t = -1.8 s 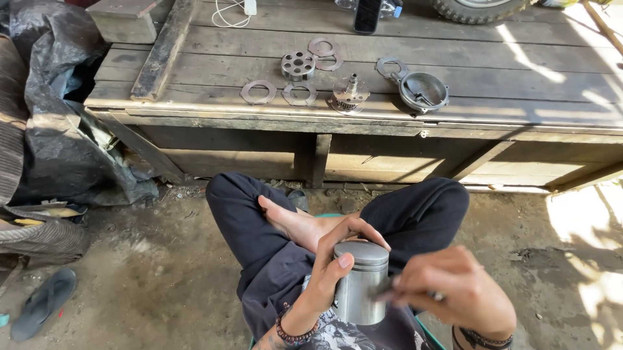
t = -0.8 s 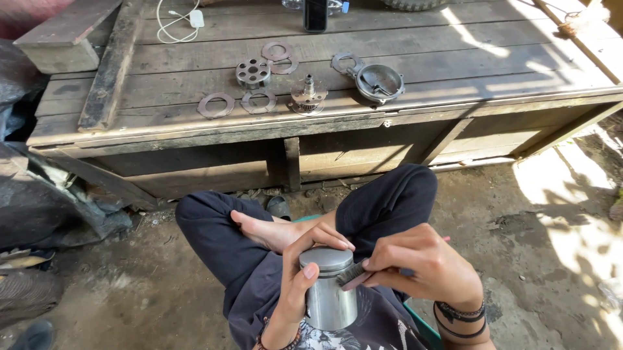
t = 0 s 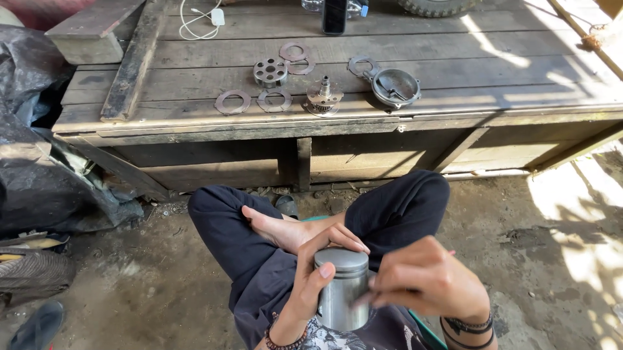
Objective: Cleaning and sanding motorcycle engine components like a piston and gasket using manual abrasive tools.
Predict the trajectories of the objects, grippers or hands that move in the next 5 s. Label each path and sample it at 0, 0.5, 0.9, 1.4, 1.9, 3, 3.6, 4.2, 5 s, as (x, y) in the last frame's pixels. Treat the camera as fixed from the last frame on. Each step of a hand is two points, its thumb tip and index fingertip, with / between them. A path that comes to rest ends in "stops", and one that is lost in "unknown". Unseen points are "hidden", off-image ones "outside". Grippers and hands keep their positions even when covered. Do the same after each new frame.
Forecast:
small pink-handled brush: (364, 298) (363, 336) (364, 324) (366, 291) (369, 307) (355, 292) (356, 312) (355, 285) (357, 290)
left hand: (332, 261)/(361, 253) (333, 270)/(363, 256) (331, 266)/(360, 255) (329, 267)/(359, 255) (331, 273)/(361, 259) (326, 264)/(357, 253) (327, 261)/(355, 249) (327, 261)/(355, 251) (318, 267)/(353, 254)
right hand: (370, 304)/(377, 287) (373, 334)/(369, 320) (373, 326)/(370, 307) (373, 294)/(381, 281) (376, 311)/(376, 294) (373, 292)/(362, 282) (374, 310)/(363, 302) (370, 283)/(364, 275) (368, 289)/(363, 279)

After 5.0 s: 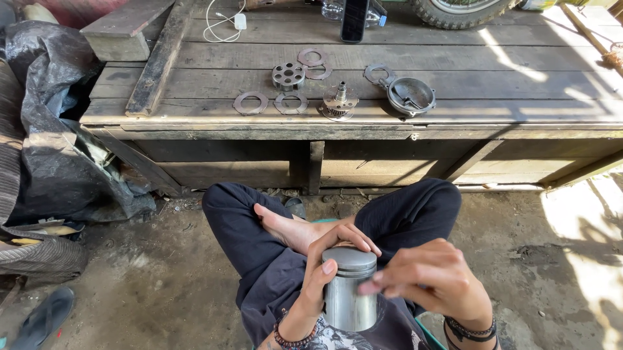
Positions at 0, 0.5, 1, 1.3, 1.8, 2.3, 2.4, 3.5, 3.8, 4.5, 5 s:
small pink-handled brush: (370, 287) (372, 277) (375, 318) (373, 319) (372, 319) (372, 294) (371, 291) (370, 278) (376, 312) (373, 322) (372, 285)
left hand: (334, 261)/(367, 252) (333, 259)/(366, 252) (335, 259)/(367, 249) (334, 259)/(366, 249) (334, 256)/(366, 247) (332, 258)/(365, 248) (334, 258)/(366, 249) (340, 248)/(364, 243) (344, 252)/(369, 244) stops
right hand: (381, 287)/(376, 276) (384, 280)/(382, 268) (385, 317)/(378, 301) (383, 319)/(380, 305) (383, 318)/(377, 308) (380, 294)/(379, 281) (379, 292)/(381, 281) (380, 282)/(380, 272) (382, 314)/(381, 299) (384, 321)/(378, 308) (379, 288)/(384, 277)

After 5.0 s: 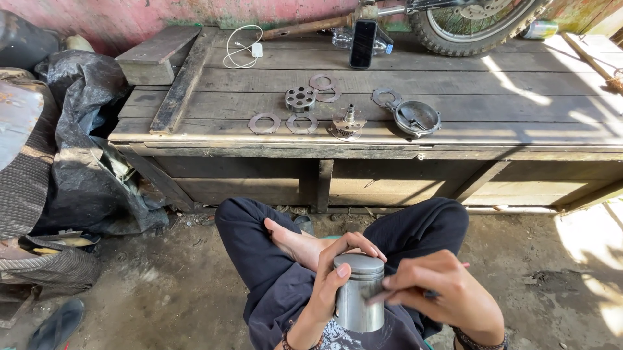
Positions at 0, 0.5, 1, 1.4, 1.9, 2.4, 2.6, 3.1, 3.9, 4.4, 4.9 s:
small pink-handled brush: (379, 296) (383, 301) (385, 334) (385, 335) (387, 328) (385, 306) (386, 335) (383, 298) (378, 295) (378, 313) (376, 321)
left hand: (349, 262)/(374, 257) (354, 267)/(376, 262) (356, 271)/(379, 263) (354, 269)/(379, 262) (353, 270)/(378, 261) (354, 270)/(378, 262) (355, 268)/(379, 261) (352, 265)/(376, 259) (368, 269)/(380, 248) (369, 269)/(382, 253) (362, 267)/(376, 248)
right hand: (385, 299)/(390, 288) (391, 304)/(393, 295) (393, 335)/(388, 326) (393, 338)/(386, 326) (396, 328)/(391, 315) (394, 307)/(393, 295) (396, 334)/(388, 322) (393, 299)/(394, 287) (391, 295)/(387, 284) (387, 312)/(385, 299) (386, 319)/(383, 313)

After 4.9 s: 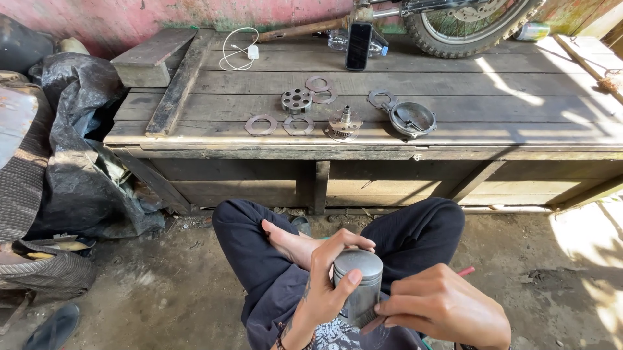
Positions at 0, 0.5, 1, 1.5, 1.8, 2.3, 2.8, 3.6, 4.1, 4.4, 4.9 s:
silver metal piston: (358, 290) (356, 291) (341, 300) (358, 299) (364, 298) (346, 293) (361, 292) (350, 298) (364, 296) (353, 297) (349, 304)
small pink-handled brush: (374, 322) (376, 293) (381, 282) (381, 289) (378, 291) (381, 270) (371, 285) (376, 284) (369, 290) (373, 286) (378, 290)
left hand: (359, 268)/(374, 249) (351, 269)/(371, 253) (318, 281)/(359, 263) (345, 274)/(377, 261) (355, 272)/(382, 259) (326, 263)/(361, 253) (348, 266)/(373, 253) (335, 267)/(367, 258) (354, 264)/(377, 250) (337, 263)/(369, 257) (330, 274)/(369, 264)
right hand: (383, 319)/(380, 313) (384, 297)/(394, 284) (390, 284)/(399, 276) (390, 290)/(383, 274) (388, 291)/(386, 279) (391, 268)/(391, 262) (381, 285)/(378, 272) (389, 283)/(384, 273) (381, 290)/(379, 279) (386, 287)/(386, 277) (393, 291)/(390, 281)

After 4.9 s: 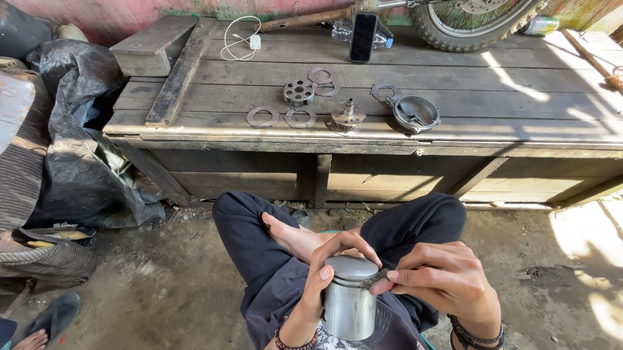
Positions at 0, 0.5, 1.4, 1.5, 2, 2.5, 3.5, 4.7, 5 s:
left hand: (332, 267)/(370, 257) (347, 267)/(375, 254) (341, 274)/(374, 259) (337, 274)/(372, 261) (327, 275)/(367, 267) (335, 274)/(371, 262) (340, 269)/(371, 256) (336, 269)/(368, 257) (342, 272)/(372, 258)

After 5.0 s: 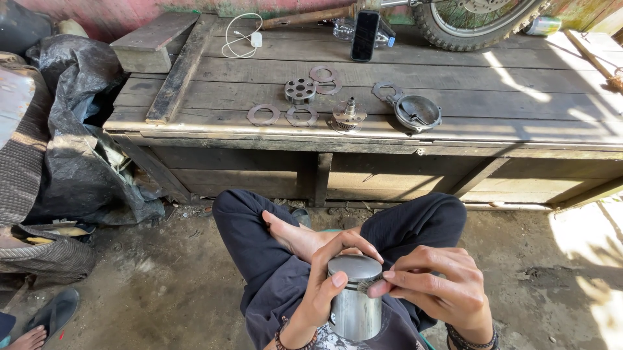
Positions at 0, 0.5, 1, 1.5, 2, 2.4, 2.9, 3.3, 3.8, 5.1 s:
small pink-handled brush: (378, 287) (378, 289) (378, 286) (376, 290) (374, 290) (378, 290) (379, 288) (374, 297) (366, 332) (371, 333)
left hand: (345, 270)/(374, 257) (346, 269)/(375, 256) (343, 270)/(371, 256) (346, 269)/(374, 256) (350, 266)/(378, 255) (339, 274)/(371, 258) (328, 274)/(364, 260) (358, 272)/(381, 254) (329, 259)/(361, 246) (334, 262)/(364, 251)
right hand: (386, 285)/(387, 274) (384, 286)/(387, 276) (387, 284)/(387, 273) (385, 290)/(386, 277) (388, 290)/(386, 277) (386, 290)/(387, 276) (389, 288)/(389, 275) (383, 299)/(385, 284) (383, 327)/(372, 319) (385, 327)/(378, 318)

